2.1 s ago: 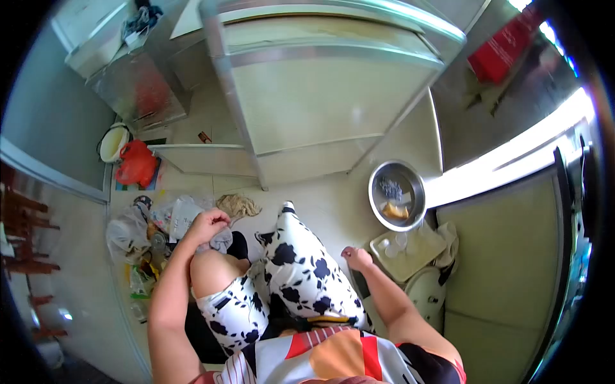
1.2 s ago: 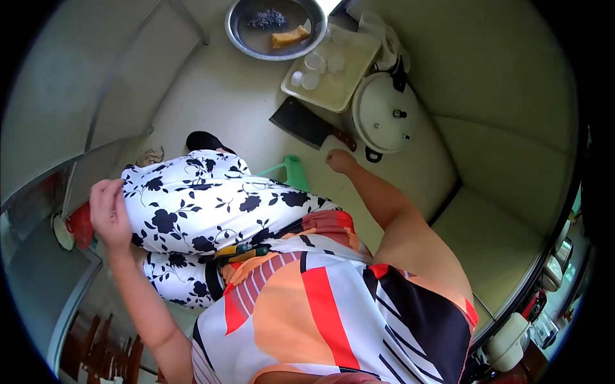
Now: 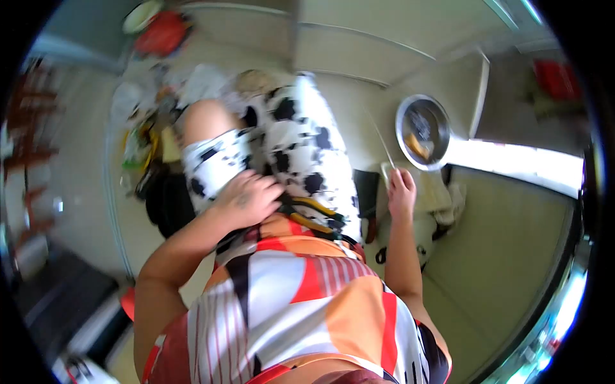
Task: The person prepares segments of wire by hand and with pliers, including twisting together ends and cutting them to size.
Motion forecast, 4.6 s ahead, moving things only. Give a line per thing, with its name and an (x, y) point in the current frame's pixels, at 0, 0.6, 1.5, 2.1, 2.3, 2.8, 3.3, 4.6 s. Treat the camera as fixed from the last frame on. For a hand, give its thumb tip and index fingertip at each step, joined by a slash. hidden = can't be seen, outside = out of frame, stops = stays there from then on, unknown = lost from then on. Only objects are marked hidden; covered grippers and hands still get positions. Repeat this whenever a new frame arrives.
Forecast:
long thin metal wire: (386, 154) (394, 131) (250, 208) (220, 151) (179, 106) (176, 114) (179, 107) (234, 90)
bundle of straight wire segments: hidden hidden (201, 209) (173, 119) (213, 116) (202, 114) (186, 124) (175, 191)
single short wire segment: hidden hidden hidden hidden hidden hidden (167, 127) (212, 119)
left hand: (275, 207)/(274, 193) (260, 206)/(255, 198) (160, 240)/(176, 229) (155, 151)/(179, 147) (185, 160)/(211, 154) (173, 159)/(199, 154) (162, 158)/(185, 153) (205, 131)/(222, 123)
right hand: (395, 170)/(393, 174) (392, 140)/(395, 139) (199, 241)/(205, 231) (200, 172)/(207, 144) (166, 132)/(174, 127) (169, 131)/(175, 129) (174, 117)/(175, 121) (219, 102)/(220, 100)

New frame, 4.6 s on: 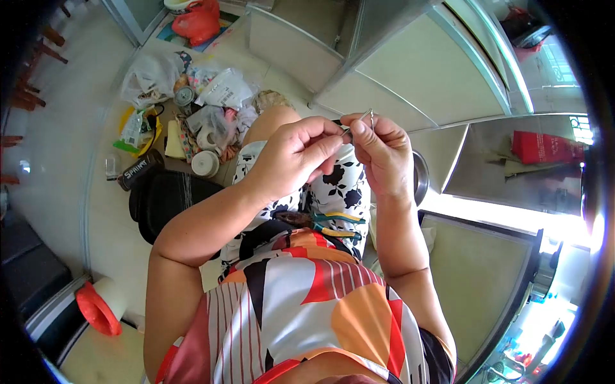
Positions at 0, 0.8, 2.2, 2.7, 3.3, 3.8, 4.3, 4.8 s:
long thin metal wire: (371, 120) (335, 149) (363, 189) (371, 187) (338, 181) (397, 179) (340, 178) (400, 163)
single short wire segment: (341, 132) (325, 150) (298, 150) (305, 160) (327, 177) (319, 179) (331, 184) (320, 171)
left hand: (336, 139)/(345, 139) (341, 152)/(333, 159) (300, 156)/(301, 155) (304, 161)/(307, 173) (329, 180)/(325, 179) (320, 175)/(312, 179) (331, 188)/(323, 185) (312, 165)/(313, 181)
right hand: (357, 123)/(348, 121) (331, 161)/(328, 135) (325, 163)/(331, 161) (322, 172)/(330, 169) (337, 172)/(325, 184) (322, 192)/(326, 184) (341, 187)/(334, 169) (339, 192)/(334, 183)

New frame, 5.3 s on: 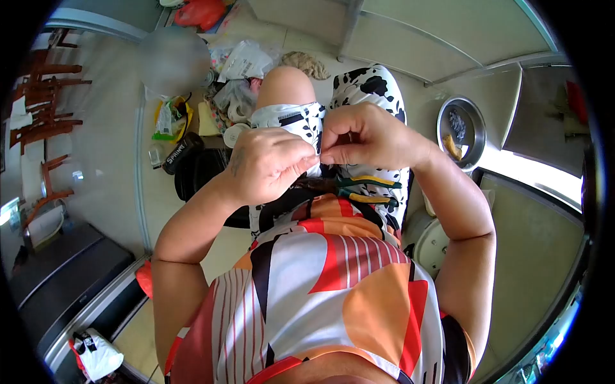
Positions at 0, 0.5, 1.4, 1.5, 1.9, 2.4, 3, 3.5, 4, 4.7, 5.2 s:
long thin metal wire: (322, 156) (351, 156) (323, 146) (323, 148) (322, 160) (323, 179) (327, 170) (333, 162) (335, 188) (340, 151) (336, 165)
single short wire segment: (315, 156) (305, 146) (210, 157) (211, 159) (204, 149) hidden hidden (216, 171) hidden hidden (218, 186)
left hand: (315, 159)/(307, 155) (313, 153)/(305, 161) (300, 151)/(310, 137) (302, 153)/(312, 140) (306, 165)/(310, 159) (313, 181)/(314, 188) (322, 172)/(315, 173) (316, 167)/(329, 147) (327, 191)/(327, 188) (317, 158)/(329, 144) (326, 171)/(327, 161)
right hand: (325, 158)/(327, 150) (332, 137)/(326, 132) (330, 154)/(333, 151) (332, 156)/(335, 151) (327, 172)/(335, 171) (342, 185)/(351, 179) (337, 182)/(347, 179) (343, 172)/(353, 182) (353, 197)/(360, 189) (347, 154)/(356, 175) (363, 165)/(345, 167)

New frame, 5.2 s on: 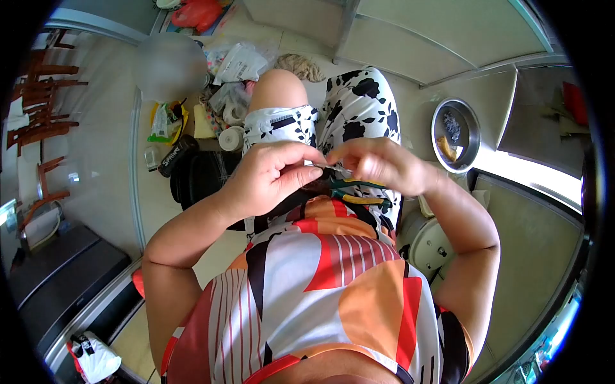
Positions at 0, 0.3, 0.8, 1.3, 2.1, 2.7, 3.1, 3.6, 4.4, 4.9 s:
pliers with green and yellow handles: (350, 191) (350, 191) (350, 191) (350, 191) (337, 190) (335, 184) (339, 183) (339, 175) (344, 179) (344, 182)
long thin metal wire: (327, 166) (329, 163) (327, 174) (346, 159) (339, 130) (327, 112) (323, 135) (325, 143) (326, 159) (324, 167)
left hand: (317, 172)/(319, 162) (310, 167)/(314, 151) (318, 174)/(316, 174) (314, 164)/(319, 157) (290, 141)/(292, 135) (267, 126)/(269, 113) (255, 154)/(275, 138) (260, 161)/(279, 145) (261, 169)/(279, 154) (262, 169)/(277, 158)
right hand: (353, 166)/(336, 168) (346, 165)/(334, 175) (353, 190)/(347, 176) (348, 150)/(338, 155) (351, 211)/(350, 196) (354, 211)/(351, 195) (350, 215)/(344, 217) (348, 207)/(331, 199) (343, 207)/(341, 206) (346, 211)/(343, 209)

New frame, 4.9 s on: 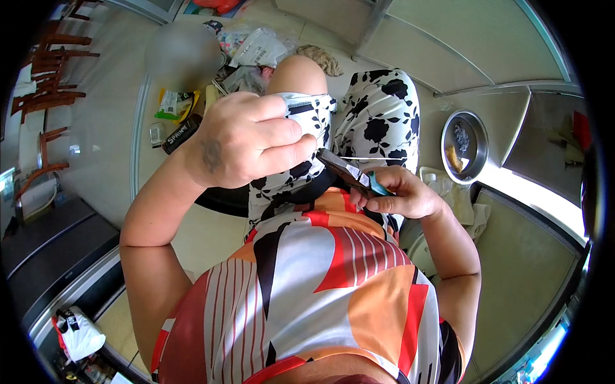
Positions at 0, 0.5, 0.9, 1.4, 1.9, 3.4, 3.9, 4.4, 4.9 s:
pliers with green and yellow handles: (359, 179) (375, 163) (373, 164) (348, 191) (371, 190) stops
long thin metal wire: (357, 158) (359, 160) (366, 106) (375, 108) (352, 156) (424, 59) (424, 55) (421, 47) (414, 44)
left hand: (290, 153)/(311, 143) (309, 150)/(311, 146) (304, 114)/(310, 115) (297, 113)/(299, 116) (296, 156)/(299, 153) (369, 27)/(368, 27) (363, 25)/(365, 24) (356, 17)/(356, 17) (357, 18)/(356, 18)
right hand: (366, 207)/(362, 204) (383, 178)/(393, 168) (372, 189)/(386, 182) (353, 190)/(358, 171) (362, 164)/(371, 154) (462, 89)/(464, 90) (460, 86)/(460, 85) (461, 77)/(459, 72) (461, 75)/(462, 71)

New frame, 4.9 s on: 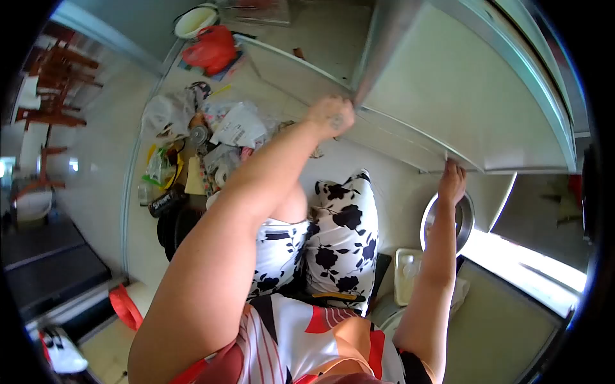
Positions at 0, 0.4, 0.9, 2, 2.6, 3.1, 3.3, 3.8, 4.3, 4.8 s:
pliers with green and yellow handles: (334, 300) (334, 300) (334, 300) (342, 303) (187, 243) (213, 262) (216, 258) (203, 264) (206, 252) (237, 292)
long thin metal wire: (399, 139) (401, 148) (459, 204) (449, 313) (114, 267) (156, 261) (155, 249) (148, 229) (134, 235) (134, 235)
single short wire segment: hidden hidden hidden hidden hidden (166, 272) (176, 276) (163, 257) (153, 253) (153, 253)
left hand: (339, 115)/(339, 113) (335, 107)/(336, 106) (257, 155)/(261, 149) (314, 313)/(321, 293) (192, 255)/(183, 246) (219, 274)/(208, 270) (221, 271)/(210, 266) (206, 276)/(186, 263) (209, 262)/(197, 250) (207, 287)/(210, 244)
right hand: (446, 165)/(448, 160) (448, 173)/(451, 173) (472, 206)/(472, 203) (543, 219)/(530, 193) (166, 213)/(166, 206) (191, 238)/(192, 236) (185, 230)/(187, 229) (169, 210)/(171, 210) (179, 210)/(177, 207) (233, 285)/(219, 274)

